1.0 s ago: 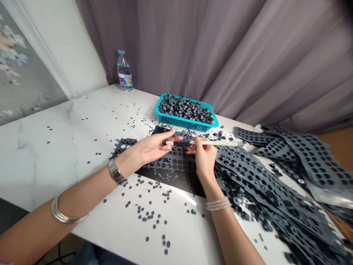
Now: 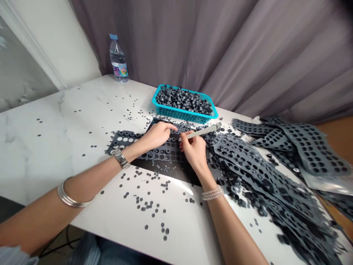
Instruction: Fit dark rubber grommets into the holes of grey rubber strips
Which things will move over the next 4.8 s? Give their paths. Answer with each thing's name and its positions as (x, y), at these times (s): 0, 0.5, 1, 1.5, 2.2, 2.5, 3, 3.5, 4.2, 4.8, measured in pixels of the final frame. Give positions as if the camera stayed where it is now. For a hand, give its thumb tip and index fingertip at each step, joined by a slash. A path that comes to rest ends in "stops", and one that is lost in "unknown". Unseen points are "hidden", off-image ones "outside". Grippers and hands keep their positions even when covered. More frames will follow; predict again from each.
long white-handled pick tool: (199, 132) (196, 130) (208, 134) (207, 135) (195, 131) (194, 131) (197, 132) (205, 133) (203, 134) (190, 130)
handful of dark rubber grommets: (165, 133) (162, 133) (160, 132) (165, 132) (156, 132) (166, 136) (144, 125) (154, 130) (156, 129) (164, 136)
right hand: (182, 132)/(180, 140) (181, 133)/(178, 138) (191, 129)/(187, 136) (189, 130)/(186, 137) (179, 131)/(176, 138) (178, 132)/(175, 139) (181, 131)/(178, 137) (188, 129)/(185, 137) (184, 130)/(182, 137) (175, 131)/(172, 138)

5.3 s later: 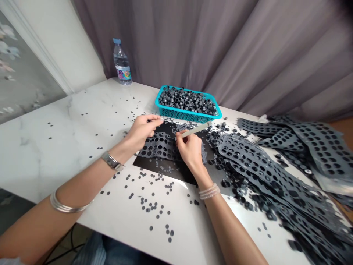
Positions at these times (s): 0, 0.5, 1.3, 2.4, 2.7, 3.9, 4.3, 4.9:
long white-handled pick tool: (194, 130) (212, 134) (255, 138) (191, 127) (187, 126) (204, 129) (284, 122) (327, 111)
grey perforated rubber strip: (167, 147) (172, 151) (172, 151) (167, 152) (165, 152) (176, 147) stops
handful of dark rubber grommets: (162, 134) (156, 131) hidden hidden hidden (154, 129) hidden hidden
left hand: (165, 123)/(165, 124) (166, 125)/(164, 123) (204, 140)/(206, 135) (169, 137)/(171, 136) (168, 134)/(170, 137) (166, 119)/(164, 122) (210, 145)/(218, 137) (180, 58)/(186, 72)
right hand: (178, 132)/(176, 139) (197, 132)/(194, 138) (228, 123)/(222, 125) (176, 129)/(174, 138) (175, 130)/(173, 137) (190, 128)/(188, 132) (252, 103)/(242, 107) (289, 83)/(268, 92)

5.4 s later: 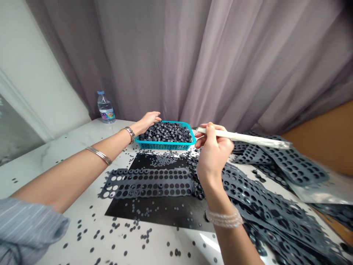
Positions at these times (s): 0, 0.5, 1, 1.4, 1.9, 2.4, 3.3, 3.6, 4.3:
long white-handled pick tool: (240, 137) (232, 136) (170, 152) (166, 158) (166, 157) (173, 156) (201, 147) (167, 154) (162, 156)
left hand: (159, 112)/(160, 112) (160, 114)/(164, 110) (145, 170)/(151, 166) (148, 172)/(154, 170) (143, 162)/(144, 163) (139, 159)/(139, 162) (159, 160)/(174, 150) (142, 173)/(148, 169) (142, 169)/(146, 171)
right hand: (211, 121)/(204, 127) (204, 123)/(197, 129) (157, 157)/(155, 164) (154, 161)/(153, 169) (153, 162)/(152, 170) (160, 158)/(159, 164) (181, 139)/(177, 143) (153, 159)/(152, 165) (150, 163)/(148, 170)

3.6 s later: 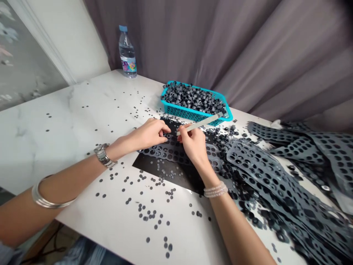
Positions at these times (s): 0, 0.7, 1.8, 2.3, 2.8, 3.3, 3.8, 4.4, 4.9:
long white-handled pick tool: (197, 124) (191, 125) (198, 125) (205, 123) (194, 124) (190, 124) (185, 123) (201, 121) (187, 122)
handful of dark rubber grommets: hidden hidden (153, 116) (158, 122) (159, 135) (157, 130) (155, 126) (146, 123) (142, 122)
left hand: (166, 137)/(171, 135) (166, 133)/(170, 137) (155, 115)/(153, 115) (155, 124)/(158, 117) (164, 138)/(168, 132) (163, 135)/(167, 134) (162, 125)/(163, 126) (154, 115)/(152, 114) (151, 112)/(144, 115)
right hand: (181, 126)/(178, 133) (176, 130)/(173, 136) (180, 125)/(177, 132) (186, 120)/(182, 127) (179, 127)/(177, 133) (172, 126)/(170, 133) (171, 128)/(169, 134) (182, 120)/(178, 128) (169, 123)/(167, 130)

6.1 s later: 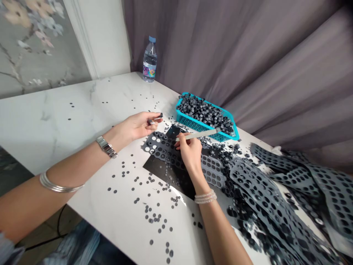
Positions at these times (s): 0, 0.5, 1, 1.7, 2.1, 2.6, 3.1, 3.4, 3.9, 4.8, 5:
long white-handled pick tool: (197, 135) (211, 128) (197, 134) (193, 134) (192, 131) (200, 134) (212, 138) (209, 133) (205, 140) (201, 138) (210, 138)
grey perforated rubber strip: (176, 156) (176, 156) (176, 156) (176, 157) (175, 157) (180, 156) (196, 163) (192, 166) stops
handful of dark rubber grommets: (152, 121) (158, 127) (162, 132) (167, 137) (165, 130) (155, 127) (157, 127) (161, 138) (171, 143) (157, 130) (162, 133)
left hand: (161, 116)/(157, 114) (164, 124)/(166, 118) (166, 128)/(172, 128) (166, 140)/(171, 136) (168, 129)/(169, 132) (167, 122)/(166, 121) (163, 122)/(164, 122) (170, 136)/(176, 134) (175, 146)/(181, 142) (173, 123)/(170, 123) (175, 129)/(173, 129)
right hand: (181, 132)/(177, 138) (193, 122)/(189, 126) (181, 131)/(178, 139) (178, 132)/(175, 139) (177, 133)/(173, 139) (185, 130)/(180, 136) (196, 139)/(193, 145) (190, 134)/(186, 140) (187, 140)/(183, 145) (185, 140)/(181, 145) (192, 136)/(187, 141)

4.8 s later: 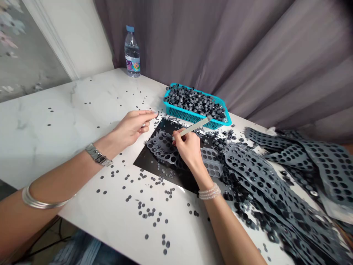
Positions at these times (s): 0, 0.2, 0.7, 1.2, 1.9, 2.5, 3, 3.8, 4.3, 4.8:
long white-handled pick tool: (191, 128) (200, 126) (199, 117) (189, 122) (186, 123) (179, 129) (178, 135) outside (327, 108) (319, 110)
grey perforated rubber strip: (180, 157) (182, 157) (182, 157) (182, 157) (179, 155) (183, 156) (181, 155) (195, 157) stops
handful of dark rubber grommets: (145, 124) (150, 127) (154, 127) (159, 129) (138, 118) (145, 122) (147, 120) hidden hidden hidden
left hand: (160, 116)/(158, 115) (163, 121)/(161, 121) (159, 119)/(158, 121) (163, 132)/(166, 131) (151, 108)/(147, 110) (157, 114)/(155, 114) (151, 113)/(151, 108) (218, 70)/(217, 81) (213, 80)/(212, 87) (212, 84)/(213, 88)
right hand: (176, 131)/(173, 138) (182, 126)/(177, 133) (180, 117)/(176, 123) (173, 126)/(170, 131) (172, 127)/(169, 132) (182, 125)/(183, 134) (177, 130)/(180, 131) (342, 90)/(349, 113) (320, 85)/(328, 106) (312, 87)/(324, 108)

